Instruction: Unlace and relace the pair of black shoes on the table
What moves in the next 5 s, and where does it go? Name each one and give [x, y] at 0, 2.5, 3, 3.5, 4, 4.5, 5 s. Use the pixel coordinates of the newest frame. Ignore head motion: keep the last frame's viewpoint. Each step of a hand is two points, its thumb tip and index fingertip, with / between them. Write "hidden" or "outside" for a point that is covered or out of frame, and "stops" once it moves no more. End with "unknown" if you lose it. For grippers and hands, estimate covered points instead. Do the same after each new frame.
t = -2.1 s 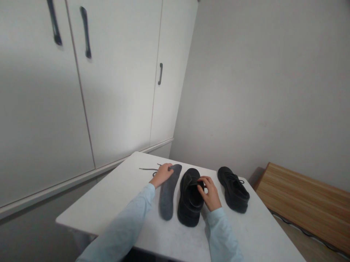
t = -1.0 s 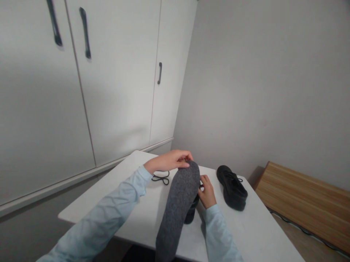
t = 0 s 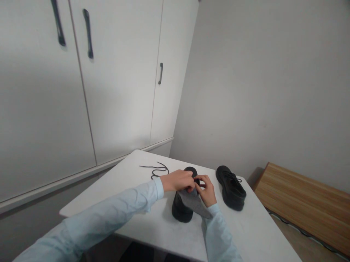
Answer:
left hand: [189, 187]/[188, 193] [201, 190]/[206, 181] unknown

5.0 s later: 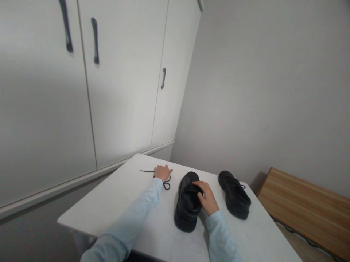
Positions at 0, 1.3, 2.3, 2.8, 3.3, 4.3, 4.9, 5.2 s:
black shoelace: [163, 178] [165, 186] [165, 187] [165, 188] [164, 188] [163, 185] stops
left hand: [172, 170]/[167, 169] [171, 181]/[167, 177] [176, 175]/[175, 176] [184, 181]/[183, 181] [186, 180]/[185, 179] [191, 178]/[192, 182] [192, 173]/[194, 174] [196, 181]/[196, 179]
right hand: [200, 195]/[192, 185] [191, 182]/[189, 179] [190, 182]/[187, 180] [190, 183]/[187, 181] [189, 183]/[188, 183] [195, 178]/[194, 179] [199, 182]/[199, 182] [199, 183]/[199, 182]

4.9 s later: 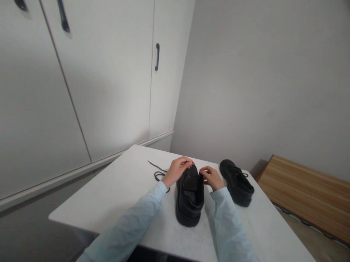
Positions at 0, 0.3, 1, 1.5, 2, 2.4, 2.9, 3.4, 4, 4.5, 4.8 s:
black shoelace: [161, 176] [162, 175] [162, 175] [163, 175] [163, 175] [163, 174] [171, 176] [174, 176] [175, 174] [173, 178] [173, 178]
left hand: [192, 163]/[194, 164] [196, 171]/[196, 169] [197, 174]/[197, 174] [196, 173]/[197, 173] [197, 173]/[198, 173] [196, 173]/[199, 170] [175, 159]/[173, 160] [159, 164]/[153, 162] [169, 159]/[170, 158] [192, 163]/[192, 163] [194, 168]/[194, 167]
right hand: [199, 172]/[200, 172] [200, 173]/[199, 171] [200, 174]/[199, 172] [200, 173]/[200, 172] [198, 173]/[200, 174] [195, 171]/[198, 177] [203, 169]/[206, 174] [223, 159]/[222, 164] [219, 159]/[217, 164] [200, 163]/[200, 169] [198, 164]/[199, 169]

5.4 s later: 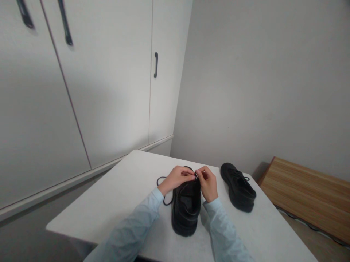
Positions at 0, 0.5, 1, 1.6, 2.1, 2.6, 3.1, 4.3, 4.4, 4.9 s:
black shoelace: [172, 185] [172, 186] [182, 169] [190, 153] [200, 143] [201, 139] [185, 146] [173, 177] [173, 177] [178, 177]
left hand: [195, 178]/[196, 177] [194, 169]/[191, 170] [195, 152]/[191, 153] [205, 123]/[204, 125] [214, 105]/[213, 106] [213, 95]/[213, 96] [194, 111]/[193, 114] [178, 171]/[179, 173] [177, 172]/[178, 174] [178, 177]/[179, 178]
right hand: [196, 170]/[197, 176] [193, 185]/[194, 168] [191, 186]/[194, 169] [191, 186]/[194, 170] [190, 185]/[194, 171] [191, 185]/[194, 171] [191, 185]/[195, 170] [189, 181]/[185, 180] [188, 181]/[185, 180] [187, 183]/[183, 180]

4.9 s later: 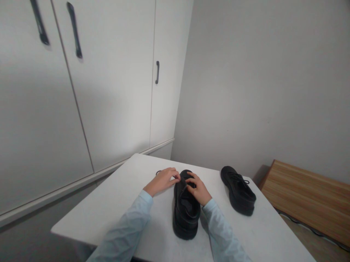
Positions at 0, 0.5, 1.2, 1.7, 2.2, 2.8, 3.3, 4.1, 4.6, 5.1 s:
black shoelace: [179, 180] [179, 180] [180, 178] [196, 175] [201, 175] [203, 178] [200, 181] [199, 183] [198, 180] [197, 180]
left hand: [179, 181]/[179, 181] [178, 182]/[180, 182] [179, 171]/[179, 169] [185, 176]/[187, 173] [194, 187]/[200, 184] [191, 186]/[194, 187] [190, 187]/[195, 185] [190, 188]/[194, 177] [189, 188]/[197, 184] [190, 188]/[194, 185]
right hand: [187, 186]/[183, 183] [185, 184]/[184, 185] [195, 175]/[194, 178] [216, 168]/[215, 170] [228, 167]/[228, 169] [244, 170]/[244, 173] [216, 171]/[214, 171] [204, 177]/[203, 177] [201, 183]/[200, 183] [198, 185]/[199, 184]

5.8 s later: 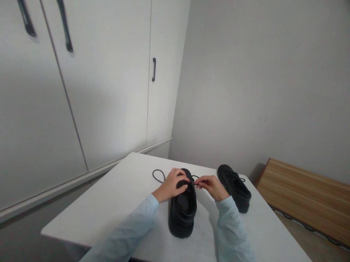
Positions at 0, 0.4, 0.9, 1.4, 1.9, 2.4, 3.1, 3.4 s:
black shoelace: [194, 179] [193, 178] [193, 177] [190, 177] [177, 174] [174, 175] [173, 178] [179, 181]
left hand: [187, 186]/[190, 183] [189, 187]/[191, 184] [191, 190]/[191, 186] [189, 181]/[189, 183] [172, 162]/[172, 164] [165, 157]/[165, 161] [174, 167]/[175, 165] [179, 181]/[178, 181]
right hand: [196, 184]/[194, 185] [194, 184]/[196, 184] [193, 185]/[194, 179] [189, 189]/[190, 174] [187, 190]/[187, 175] [186, 191]/[187, 175] [187, 190]/[189, 180] [184, 188]/[184, 187]

